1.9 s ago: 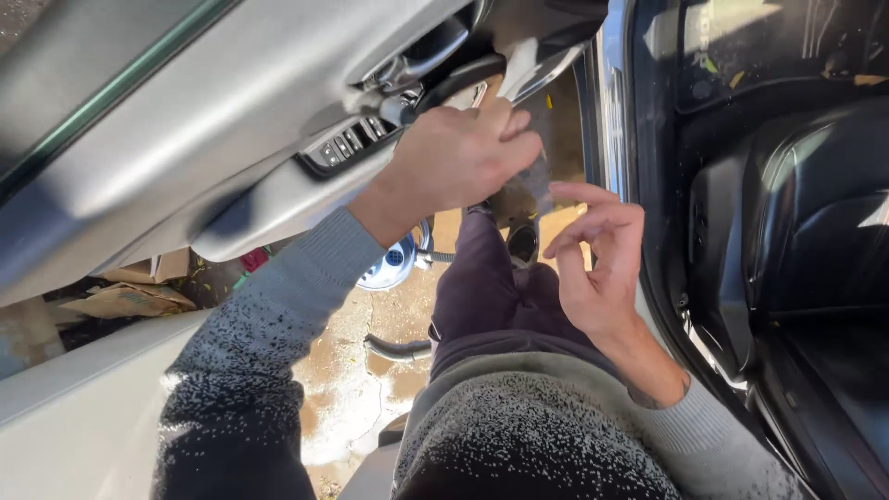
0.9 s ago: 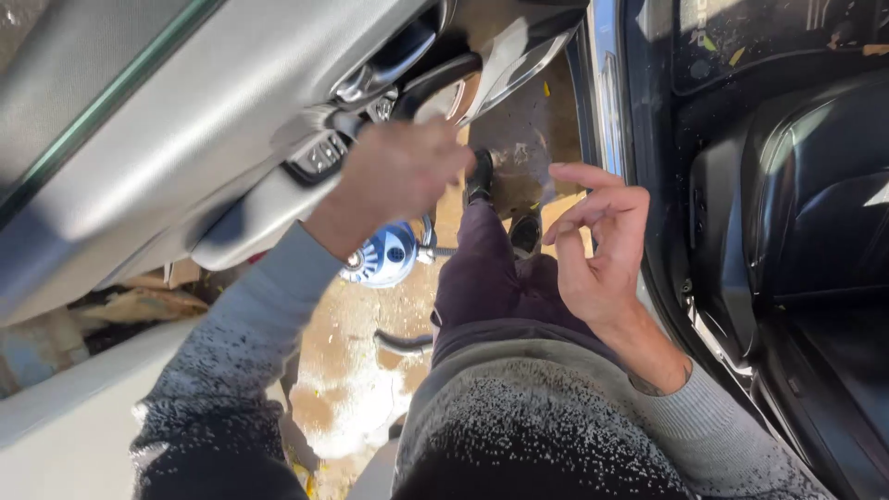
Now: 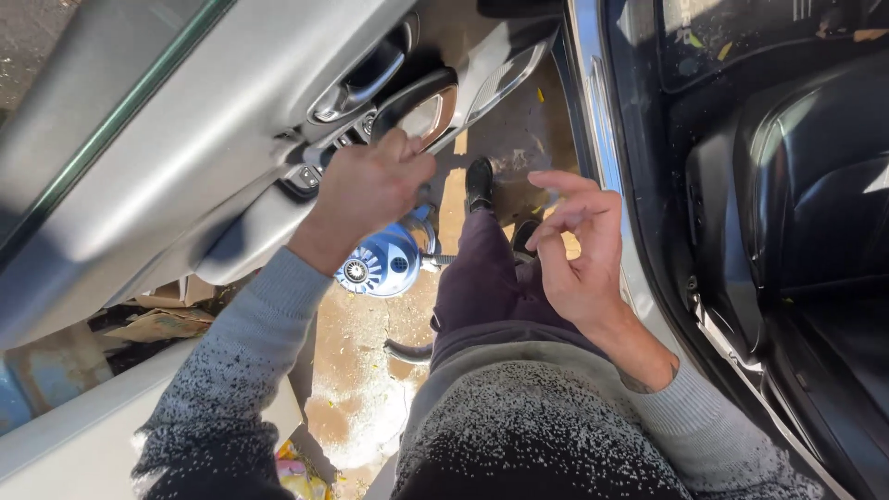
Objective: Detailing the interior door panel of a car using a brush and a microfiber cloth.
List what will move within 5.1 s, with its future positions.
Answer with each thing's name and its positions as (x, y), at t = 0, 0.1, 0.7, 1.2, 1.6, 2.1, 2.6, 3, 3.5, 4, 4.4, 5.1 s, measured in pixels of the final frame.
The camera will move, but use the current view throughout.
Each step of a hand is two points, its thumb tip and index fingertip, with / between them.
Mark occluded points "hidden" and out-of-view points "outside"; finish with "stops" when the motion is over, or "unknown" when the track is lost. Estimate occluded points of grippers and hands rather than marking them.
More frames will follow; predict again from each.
black detailing brush: (325, 158) (367, 125) outside outside outside outside outside outside (557, 248) (517, 100) (510, 107) (485, 120)
left hand: (433, 169)/(429, 170) (437, 179)/(428, 180) outside outside outside outside outside/(638, 14) outside (609, 268)/(578, 253) (489, 264)/(496, 259) (479, 238)/(480, 222) (458, 219)/(460, 210)
right hand: (550, 222)/(566, 202) (549, 212)/(567, 194) (601, 172)/(631, 143) (594, 165)/(621, 139) (561, 178)/(582, 155) (577, 160)/(603, 132) (617, 181)/(651, 161) (647, 175)/(691, 149) (532, 220)/(533, 173) (518, 89)/(520, 78) (512, 92)/(512, 86) (500, 105)/(499, 100)

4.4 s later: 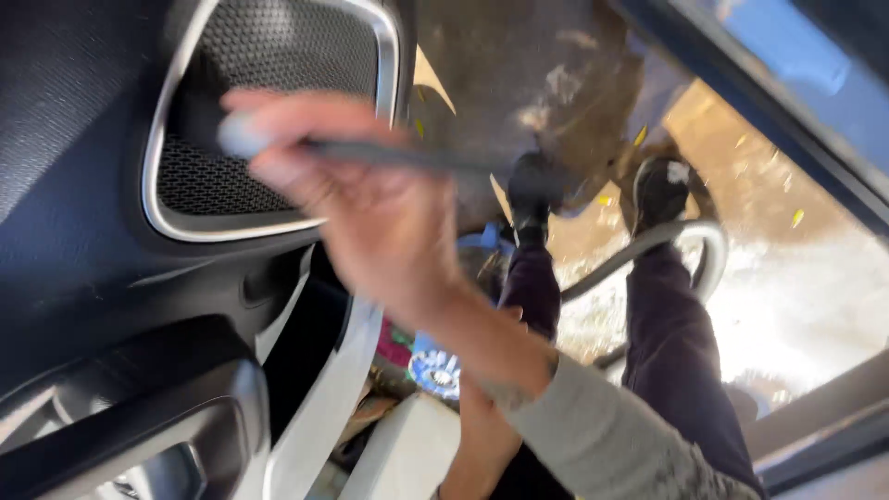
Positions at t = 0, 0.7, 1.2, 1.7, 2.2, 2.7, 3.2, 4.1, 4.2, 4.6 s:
black detailing brush: (354, 150) (320, 231) (439, 199) (292, 287) (450, 131) (249, 238) (479, 92) outside outside outside
left hand: (523, 359)/(509, 326) (482, 309)/(479, 288) (486, 322)/(488, 304) (481, 317)/(487, 307) (488, 317)/(493, 311) (475, 309)/(477, 309) (493, 323)/(493, 301) outside outside outside
right hand: (323, 122)/(321, 99) (328, 168)/(325, 151) (374, 197)/(369, 187) (295, 196)/(290, 180) (389, 119)/(388, 103) (332, 118)/(318, 91) (413, 95)/(407, 120) outside outside outside

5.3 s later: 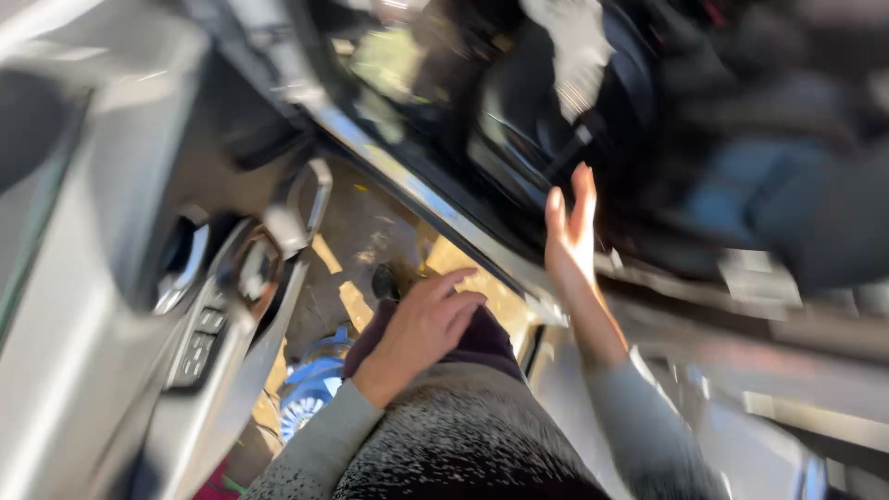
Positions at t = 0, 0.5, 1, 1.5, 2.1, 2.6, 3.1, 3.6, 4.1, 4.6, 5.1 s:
left hand: (475, 313)/(486, 302) (401, 409)/(379, 402) outside outside outside outside outside outside outside outside outside
right hand: (558, 203)/(587, 177) (368, 385)/(335, 385) outside outside outside outside outside outside outside outside outside

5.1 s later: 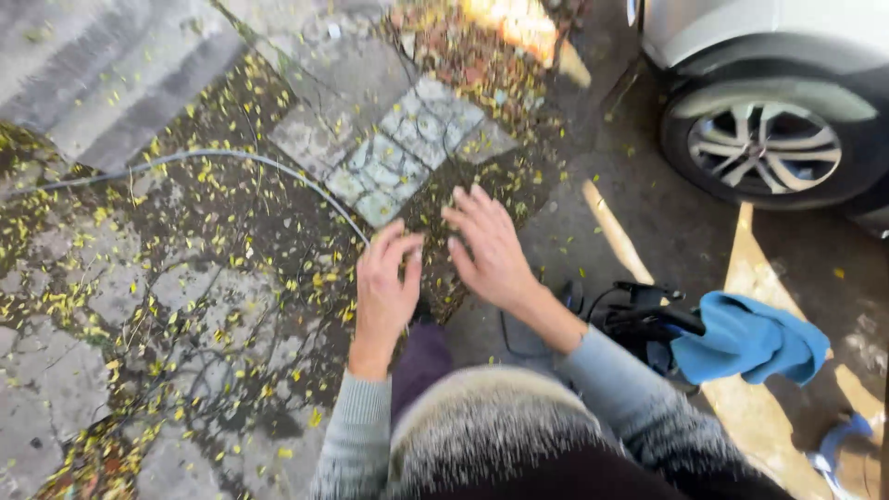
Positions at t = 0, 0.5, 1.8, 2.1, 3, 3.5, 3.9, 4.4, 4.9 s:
left hand: (415, 253)/(414, 239) (311, 16)/(313, 2) outside outside outside outside outside outside outside
right hand: (450, 242)/(443, 210) (347, 13)/outside outside outside outside outside outside outside outside

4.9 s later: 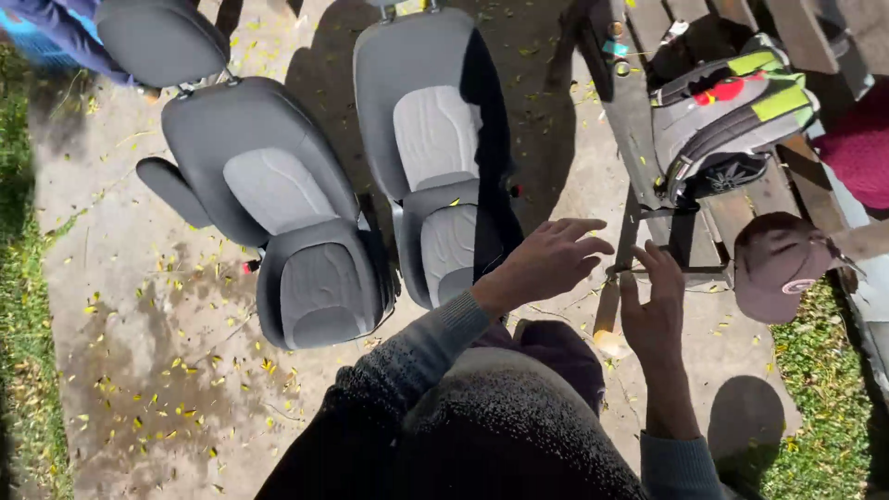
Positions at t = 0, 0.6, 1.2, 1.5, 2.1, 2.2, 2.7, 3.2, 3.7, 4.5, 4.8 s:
plush blue microfiber cloth: hidden outside outside outside outside (680, 57) outside outside outside outside outside
left hand: (589, 271)/(600, 257) outside outside outside (649, 108)/(633, 96) (660, 166)/(621, 157) outside outside outside outside outside
right hand: (621, 279)/(631, 253) outside outside outside outside outside (446, 387)/(437, 382) outside outside outside outside

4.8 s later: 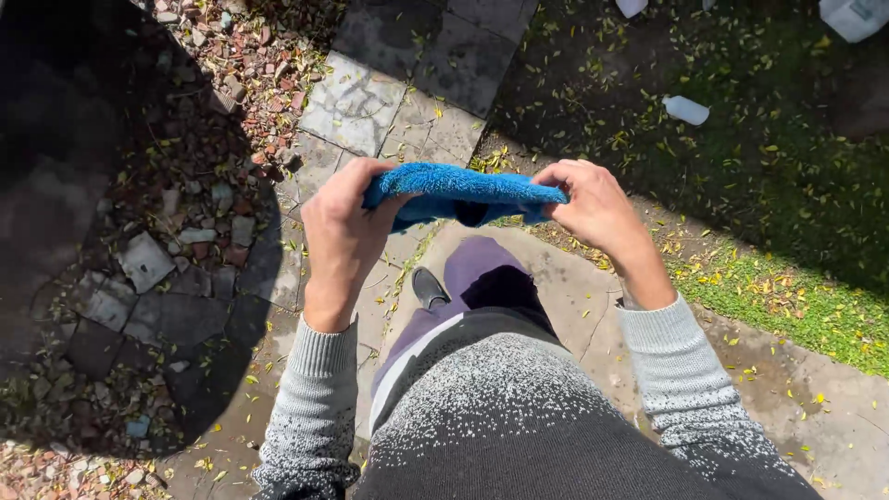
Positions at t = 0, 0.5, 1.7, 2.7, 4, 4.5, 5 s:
plush blue microfiber cloth: (463, 193) outside outside outside outside outside outside
left hand: (412, 188)/(392, 170) outside outside outside outside outside outside
right hand: (543, 208)/(536, 188) outside outside outside outside outside outside

